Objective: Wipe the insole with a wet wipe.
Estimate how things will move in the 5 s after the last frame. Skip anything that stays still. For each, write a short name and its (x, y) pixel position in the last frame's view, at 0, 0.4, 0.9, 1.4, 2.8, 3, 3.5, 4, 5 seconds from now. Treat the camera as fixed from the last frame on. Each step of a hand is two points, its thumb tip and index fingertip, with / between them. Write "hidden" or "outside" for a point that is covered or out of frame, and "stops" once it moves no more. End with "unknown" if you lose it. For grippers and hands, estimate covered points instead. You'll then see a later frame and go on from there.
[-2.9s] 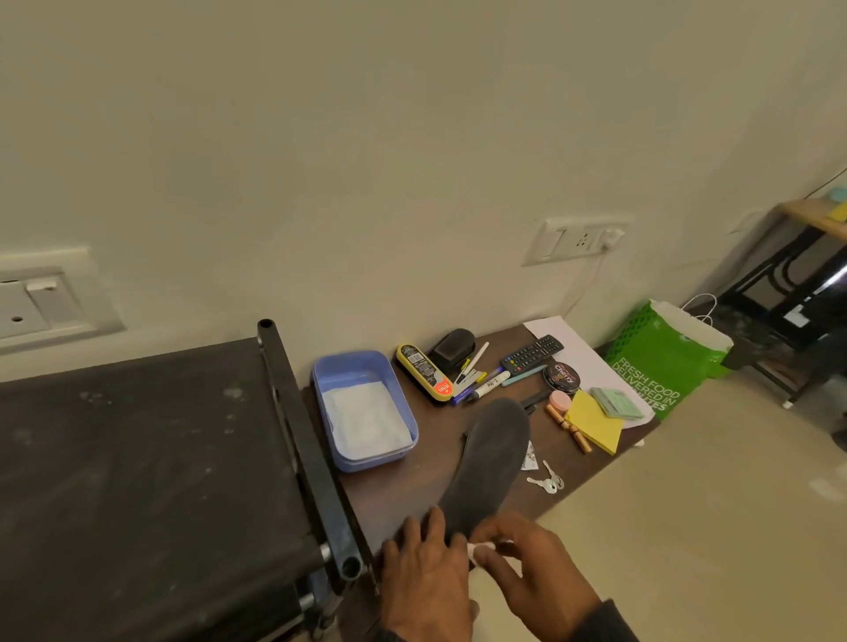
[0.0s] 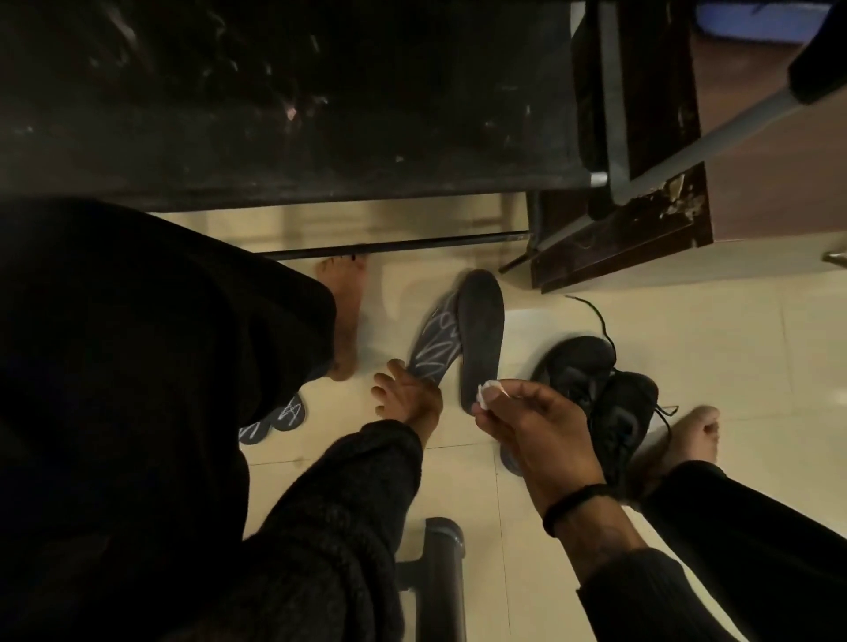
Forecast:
dark insole with chalk scribbles: (435, 344) (435, 344) (435, 344) (442, 409) outside outside outside outside outside
crumpled white wet wipe: (488, 393) (490, 387) (488, 385) (516, 351) hidden outside outside outside outside
left hand: (428, 384)/(404, 372) (426, 395)/(401, 380) (447, 388)/(419, 383) (443, 410)/(422, 419) outside outside outside (837, 249)/outside (777, 252)/(793, 208)
right hand: (489, 392)/(489, 389) (493, 387)/(494, 381) (496, 386)/(495, 382) (527, 367)/(523, 349) unknown

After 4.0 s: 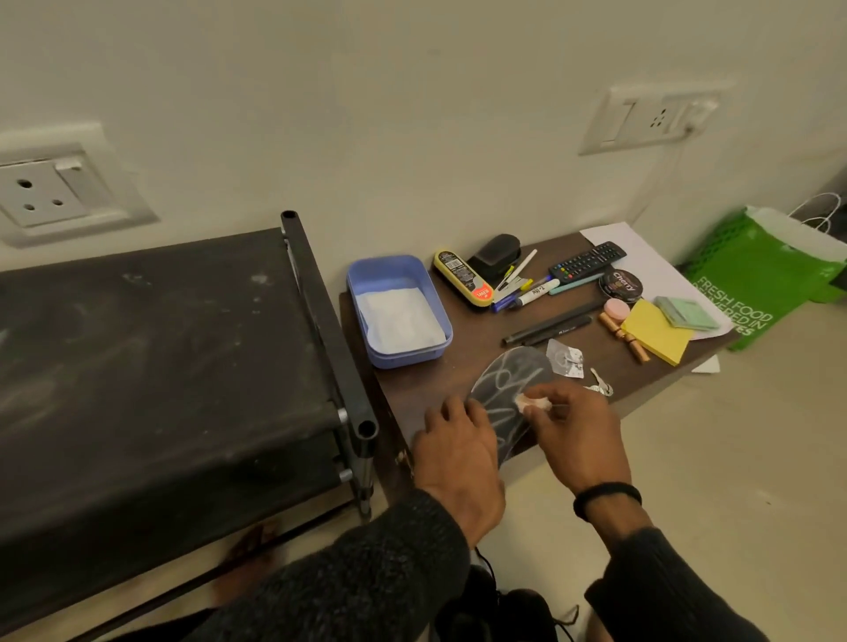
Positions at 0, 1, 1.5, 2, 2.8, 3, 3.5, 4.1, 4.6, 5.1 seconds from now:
dark insole with chalk scribbles: (503, 408) (477, 399) (483, 386) (479, 388) (471, 407) (469, 403) (466, 398) (462, 399) (458, 401) (451, 409)
crumpled white wet wipe: (531, 402) (488, 413) (500, 407) (508, 369) (506, 361) (501, 360) (490, 355) (477, 350) hidden hidden
left hand: (502, 476)/(470, 390) (463, 495)/(470, 454) (479, 470)/(480, 437) (472, 465)/(480, 435) (458, 462)/(469, 435) (461, 471)/(470, 448) (458, 450)/(468, 440) (458, 462)/(464, 437) (455, 459)/(462, 447) (455, 475)/(461, 447)
right hand: (529, 404)/(522, 394) (492, 414)/(484, 416) (505, 406)/(496, 402) (512, 369)/(503, 366) (509, 357)/(503, 352) (490, 417)/(478, 416) (482, 390)/(475, 382) (481, 347)/(483, 346) (463, 387)/(455, 391) (451, 387)/(444, 390)

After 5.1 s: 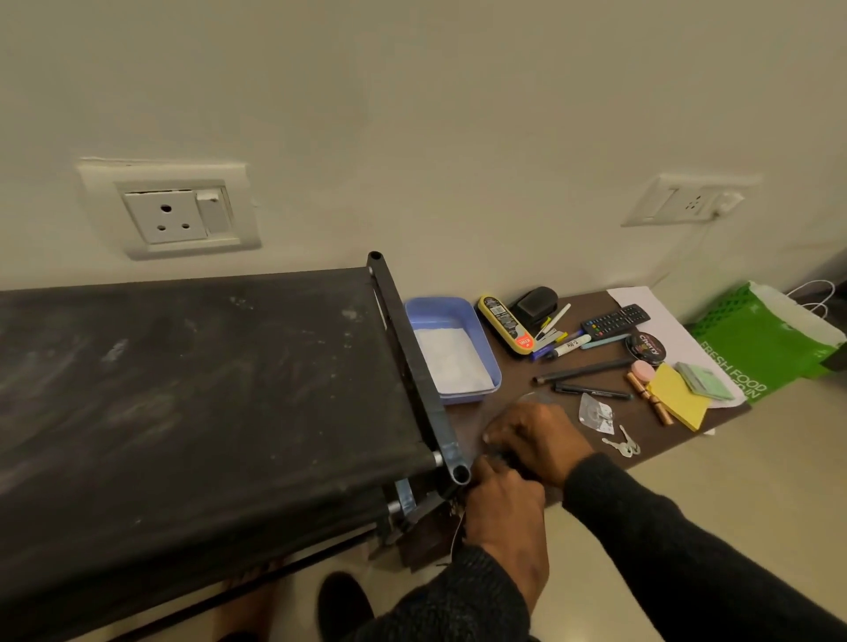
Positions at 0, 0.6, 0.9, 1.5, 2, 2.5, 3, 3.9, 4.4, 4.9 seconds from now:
dark insole with chalk scribbles: (503, 455) (517, 444) (516, 451) (525, 450) (526, 450) (525, 459) (525, 446) (528, 447) (523, 433) (514, 453)
crumpled white wet wipe: hidden (532, 386) (530, 394) (531, 435) (532, 477) (536, 453) (523, 456) (508, 453) (500, 451) (515, 415)
left hand: (505, 521)/(507, 493) (502, 513)/(507, 488) (499, 526)/(509, 489) (505, 545)/(517, 481) (508, 528)/(518, 492) (516, 590)/(502, 528) (506, 541)/(493, 494) (485, 528)/(496, 510) (496, 516)/(492, 503) (483, 528)/(485, 501)
right hand: (498, 432)/(490, 434) (534, 387)/(531, 386) (534, 397)/(528, 392) (531, 482)/(517, 479) (544, 478)/(530, 481) (549, 458)/(538, 446) (526, 457)/(523, 455) (511, 507)/(506, 506) (504, 459)/(500, 452) (521, 416)/(519, 410)

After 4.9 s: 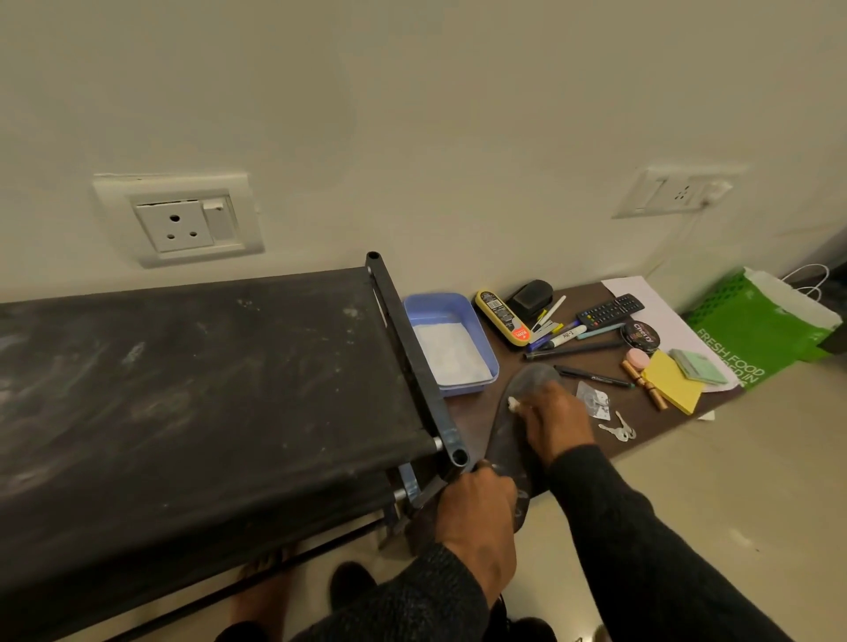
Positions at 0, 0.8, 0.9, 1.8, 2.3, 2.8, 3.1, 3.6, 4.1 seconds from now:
dark insole with chalk scribbles: (512, 439) (515, 428) (518, 422) (519, 431) (522, 423) (517, 434) (528, 430) (532, 428) (535, 432)
crumpled white wet wipe: (513, 404) hidden hidden (482, 484) (480, 445) (516, 409) (509, 477) (532, 454) (518, 464)
left hand: (485, 511)/(486, 486) (491, 505)/(491, 488) (488, 512)/(486, 503) (472, 555)/(483, 503) (483, 573)/(487, 499) (491, 524)/(487, 501) (484, 524)/(502, 499) (476, 543)/(504, 507) (476, 543)/(494, 511)
right hand: (519, 405)/(517, 399) (518, 416)/(515, 408) (511, 434)/(509, 431) (494, 484)/(489, 481) (492, 444)/(483, 439) (527, 415)/(516, 404) (523, 483)/(508, 475) (542, 453)/(529, 452) (527, 465)/(515, 465)

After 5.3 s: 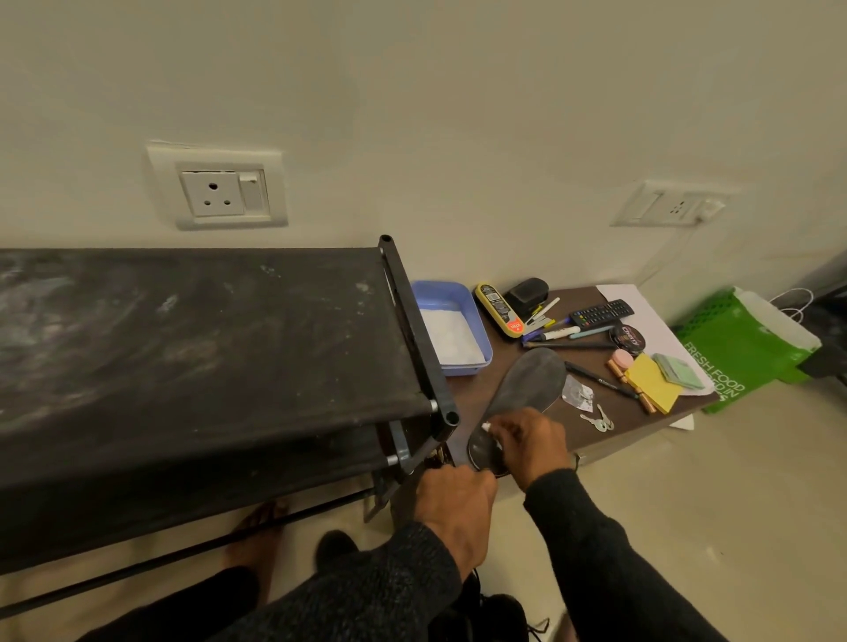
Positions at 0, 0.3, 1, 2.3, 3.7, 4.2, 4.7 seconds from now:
crumpled white wet wipe: (486, 426) (474, 432) (477, 444) (491, 463) (494, 398) (496, 405) (525, 413)
left hand: (466, 512)/(478, 481) (466, 514)/(476, 481) (465, 511)/(477, 477) (488, 547)/(507, 467) (496, 495)/(496, 472) (509, 518)/(498, 477) (503, 468)/(505, 450)
right hand: (495, 433)/(490, 428) (484, 435)/(483, 431) (487, 444)/(477, 440) (496, 464)/(492, 467) (501, 398)/(500, 402) (503, 410)/(502, 412) (528, 413)/(525, 416)

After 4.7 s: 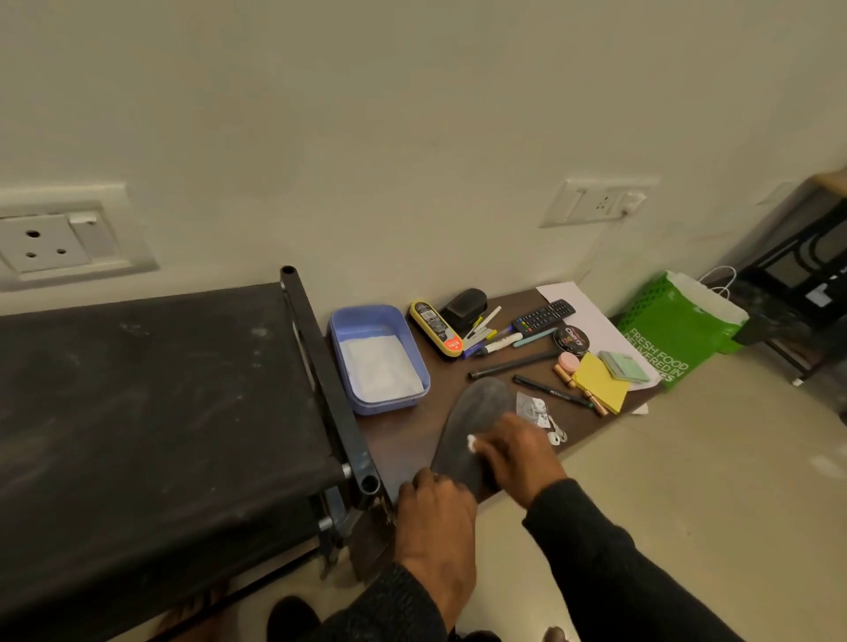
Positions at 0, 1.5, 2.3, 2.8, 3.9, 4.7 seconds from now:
dark insole with chalk scribbles: (464, 437) (462, 438) (471, 445) outside outside hidden
crumpled white wet wipe: (472, 442) (463, 400) (525, 491) outside outside outside
left hand: (451, 516)/(453, 491) (464, 497)/(467, 472) (465, 531)/(461, 463) outside outside outside
right hand: (476, 442)/(474, 445) (469, 400)/(469, 400) (526, 493)/(521, 493) outside outside outside

